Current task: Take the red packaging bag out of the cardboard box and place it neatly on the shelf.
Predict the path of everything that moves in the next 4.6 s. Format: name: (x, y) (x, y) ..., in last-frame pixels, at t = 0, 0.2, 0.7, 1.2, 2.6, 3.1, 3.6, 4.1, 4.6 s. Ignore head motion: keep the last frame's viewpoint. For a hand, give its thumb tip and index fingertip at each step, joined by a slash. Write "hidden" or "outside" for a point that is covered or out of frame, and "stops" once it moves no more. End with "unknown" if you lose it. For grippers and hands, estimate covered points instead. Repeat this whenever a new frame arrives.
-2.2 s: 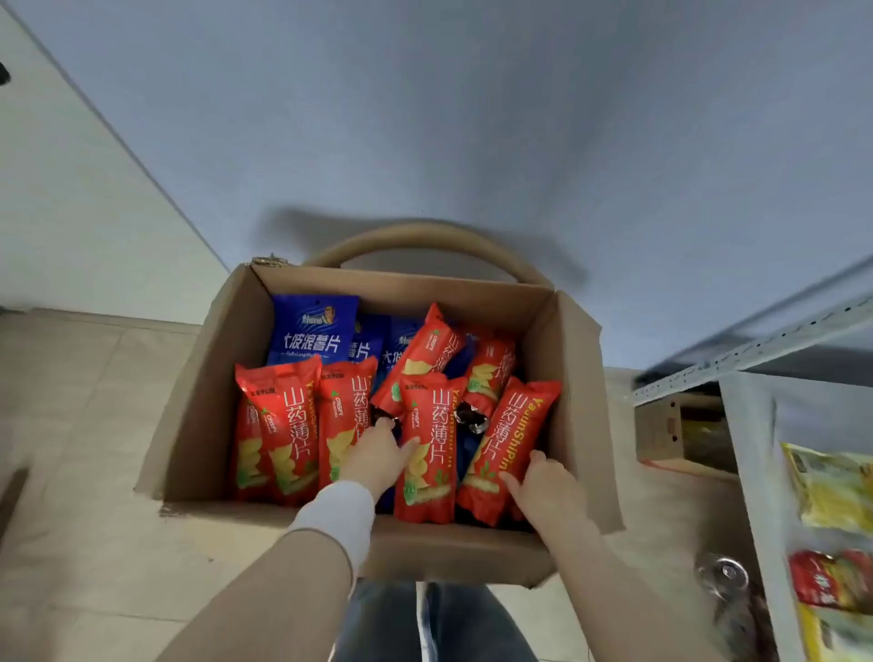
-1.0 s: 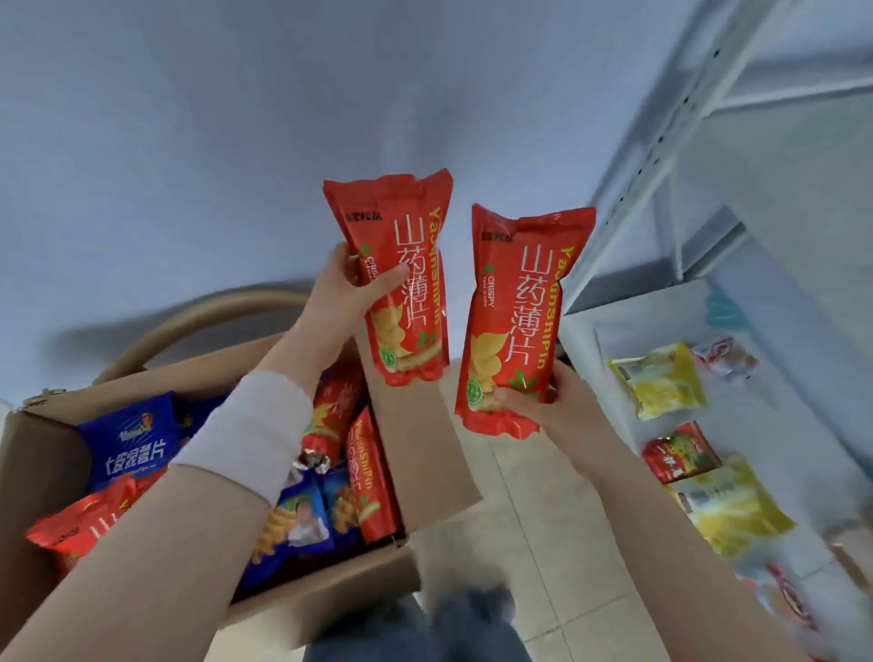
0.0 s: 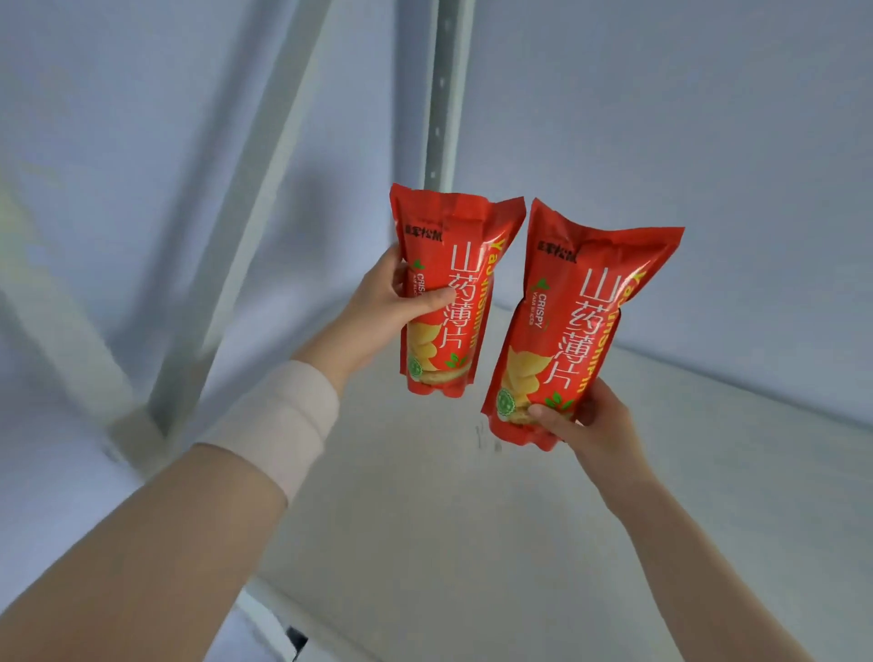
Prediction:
red yam chip bag: (447, 291) (468, 255) (480, 242) (482, 241) hidden hidden hidden hidden hidden
red yam chip bag: (566, 325) (564, 277) (549, 258) (548, 258) hidden hidden hidden hidden hidden
left hand: (465, 286)/(438, 245) (481, 258)/(461, 223) (485, 243)/(476, 218) (484, 247)/(464, 217) unknown
right hand: (525, 405)/(554, 374) (525, 344)/(553, 320) (520, 315)/(544, 294) (521, 318)/(562, 293) unknown

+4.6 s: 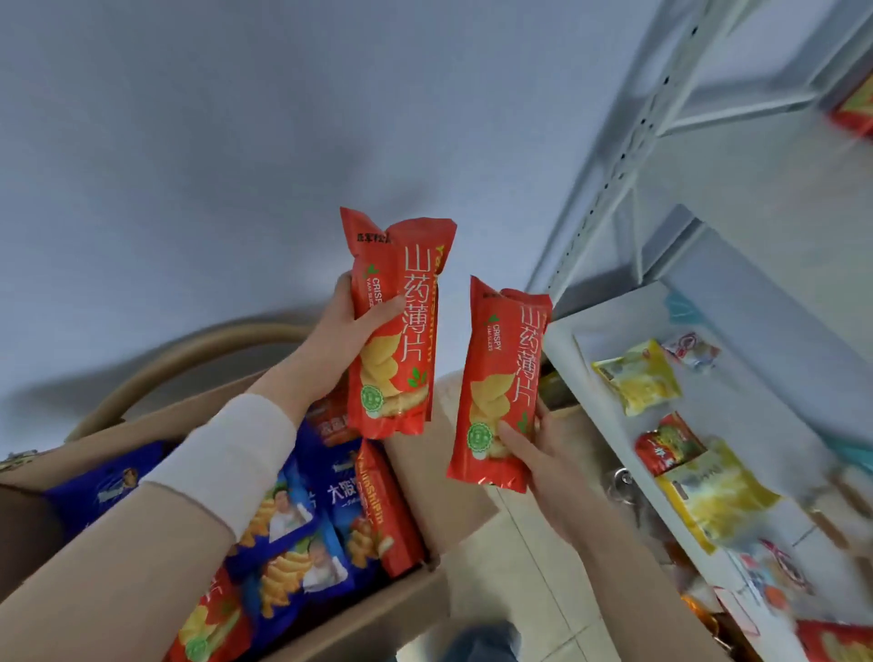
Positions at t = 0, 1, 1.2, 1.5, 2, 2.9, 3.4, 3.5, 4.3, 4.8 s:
red yam chip bag: (396, 322) (854, 90) (872, 84) outside outside outside stops
red yam chip bag: (499, 385) outside outside outside outside outside stops
red yam chip bag: (100, 611) (100, 611) (100, 611) (100, 611) (100, 611) (100, 611) (100, 611) (100, 611) (116, 614) (179, 482)
red yam chip bag: (211, 621) (211, 621) (211, 621) (211, 621) (211, 621) (211, 621) (211, 621) (211, 621) (204, 577) (315, 498)
left hand: (407, 299)/(385, 275) outside outside outside outside (547, 233)/(543, 207) (162, 529)/(152, 498) (121, 564)/(103, 532) (119, 585)/(76, 583) (190, 453)/(152, 420)
right hand: (494, 424)/(512, 390) outside outside outside outside (643, 244)/(653, 196) (326, 513)/(325, 463) (292, 553)/(297, 502) (195, 633)/(237, 580) (285, 556)/(344, 508)

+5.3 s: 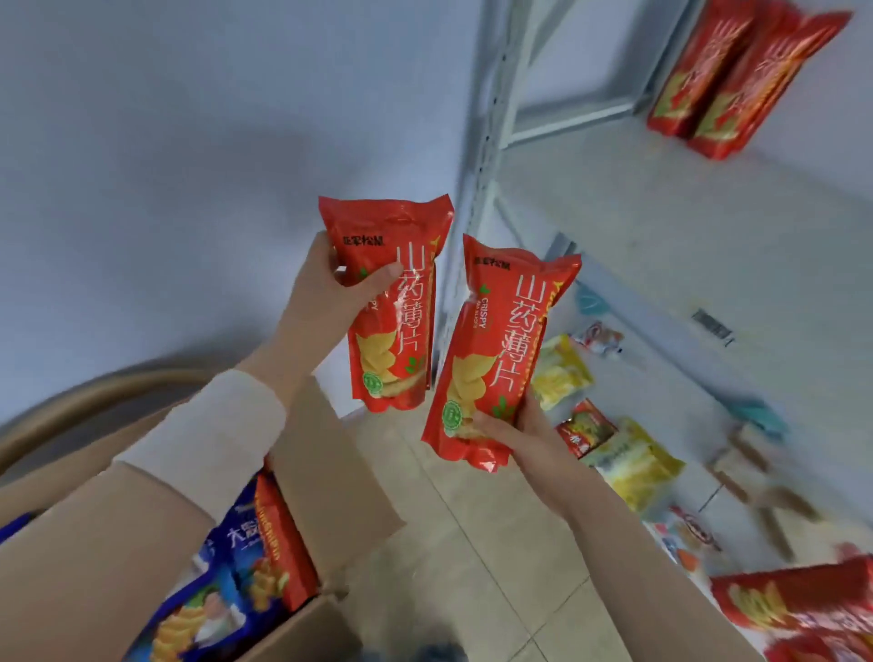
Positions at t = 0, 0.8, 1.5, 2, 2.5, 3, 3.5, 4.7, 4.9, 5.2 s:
red yam chip bag: (389, 300) (651, 77) (674, 81) (681, 64) stops
red yam chip bag: (498, 352) (732, 88) stops
red yam chip bag: outside outside outside outside outside outside outside outside (132, 410) (512, 258)
red yam chip bag: (282, 538) (282, 538) (282, 538) (282, 538) (282, 538) (282, 538) (268, 533) (221, 498) (357, 447) (626, 346)
left hand: (399, 260)/(362, 230) (672, 42)/(670, 24) (698, 34)/(685, 34) (627, 118)/(622, 86) (360, 257)/(347, 222) outside outside (30, 493)/(28, 432) (236, 389)/(231, 333) (523, 245)/(523, 210)
right hand: (462, 412)/(487, 367) (679, 155)/(712, 136) (684, 153)/(726, 133) (669, 171)/(700, 147) (452, 262)/(455, 215) (206, 571)/(213, 519) (244, 579)/(287, 519) (205, 548)/(269, 491) (340, 499)/(380, 456) (585, 408)/(609, 370)

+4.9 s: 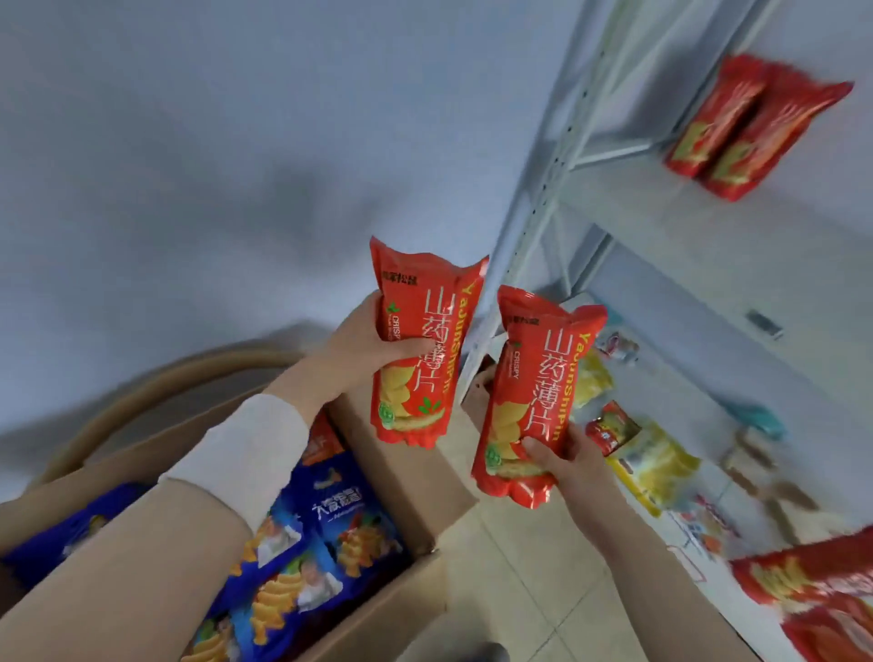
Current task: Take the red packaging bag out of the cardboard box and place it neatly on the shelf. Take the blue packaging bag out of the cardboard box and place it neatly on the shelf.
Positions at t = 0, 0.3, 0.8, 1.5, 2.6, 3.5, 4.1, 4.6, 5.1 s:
red yam chip bag: (419, 341) (677, 246) (745, 127) (712, 104) (711, 112) stops
red yam chip bag: (533, 396) (744, 322) (817, 189) (758, 139) (767, 132) stops
blue potato chip bag: (61, 587) (61, 587) (61, 587) (61, 587) (61, 587) (61, 587) (107, 580) (108, 580) (134, 527)
blue potato chip bag: (267, 535) (267, 535) (267, 535) (267, 535) (267, 535) (267, 535) (248, 512) (249, 520) (320, 509)
left hand: (438, 343)/(422, 299) (677, 239)/(665, 214) (758, 130)/(735, 113) (718, 113)/(704, 104) (526, 238)/(521, 211) (118, 654)/(82, 642) (113, 583)/(37, 621) (99, 583)/(82, 597) (118, 520)/(110, 514)
right hand: (516, 439)/(526, 413) (707, 371)/(717, 345) (765, 230)/(781, 222) (711, 189)/(741, 172) (588, 258)/(593, 224) (279, 579)/(286, 535) (243, 545)/(281, 496) (237, 541)/(252, 535) (306, 540)/(329, 537)

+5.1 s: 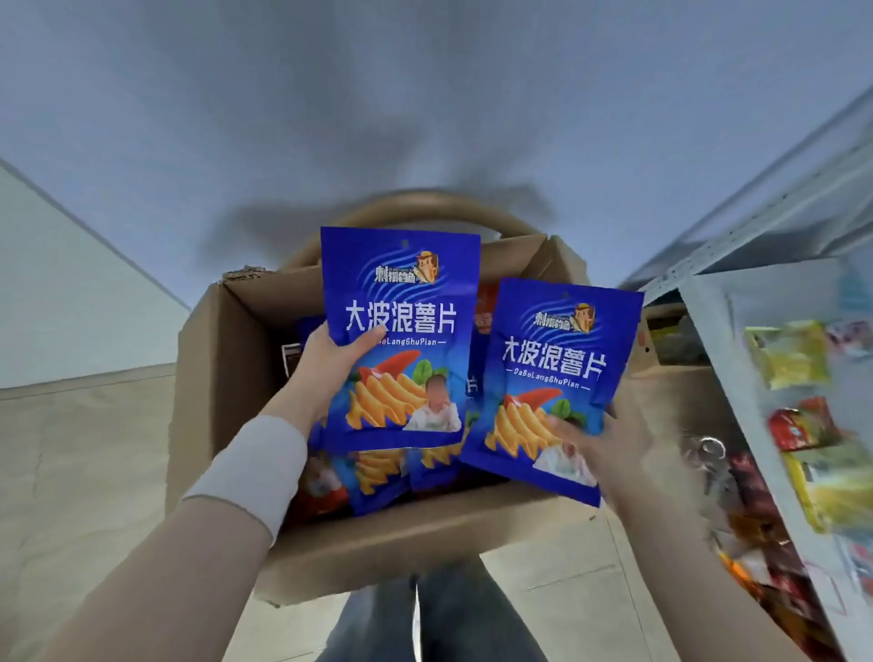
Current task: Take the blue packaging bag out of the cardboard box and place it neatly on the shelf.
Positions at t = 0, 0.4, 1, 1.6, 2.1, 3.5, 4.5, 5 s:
blue potato chip bag: (398, 337) (832, 306) outside outside outside outside stops
blue potato chip bag: (551, 389) outside outside outside outside outside stops
left hand: (383, 325)/(370, 316) (805, 279)/(787, 262) outside outside outside outside (538, 368)/(526, 334) (346, 425)/(312, 412)
right hand: (538, 413)/(553, 418) outside outside outside outside outside (661, 435)/(666, 390) (462, 425)/(473, 412)

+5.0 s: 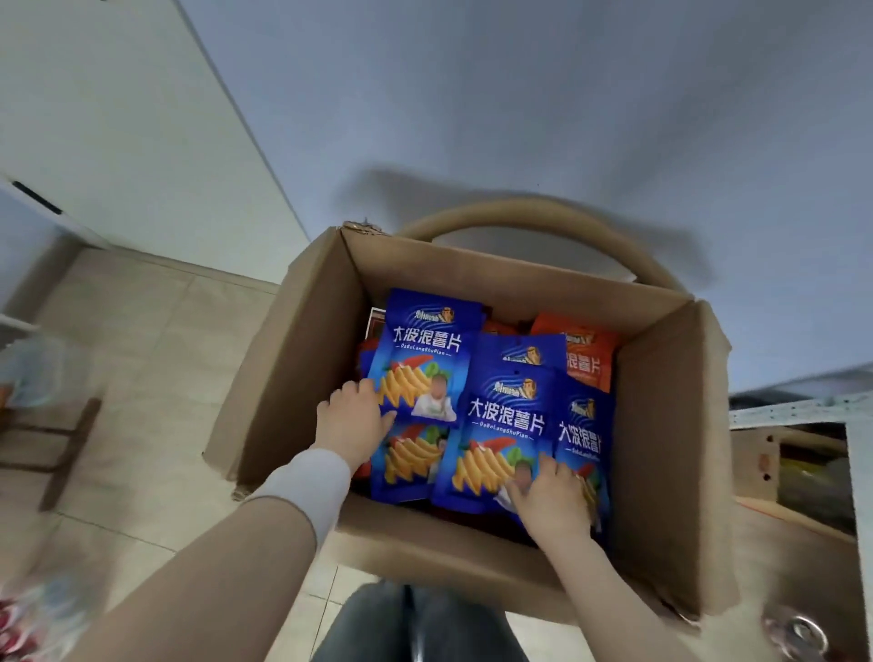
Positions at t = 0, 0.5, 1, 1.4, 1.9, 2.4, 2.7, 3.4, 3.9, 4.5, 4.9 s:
blue potato chip bag: (423, 358) (429, 356) (428, 349) (426, 354) outside hidden hidden hidden hidden hidden hidden
blue potato chip bag: (496, 437) (494, 440) (509, 428) (543, 430) outside hidden hidden hidden hidden hidden hidden
left hand: (394, 408)/(370, 381) (425, 346)/(385, 324) (425, 334)/(406, 325) (422, 328)/(414, 322) outside unknown
right hand: (509, 464)/(527, 456) (490, 466)/(553, 456) (504, 446)/(508, 450) (545, 462)/(547, 476) outside unknown

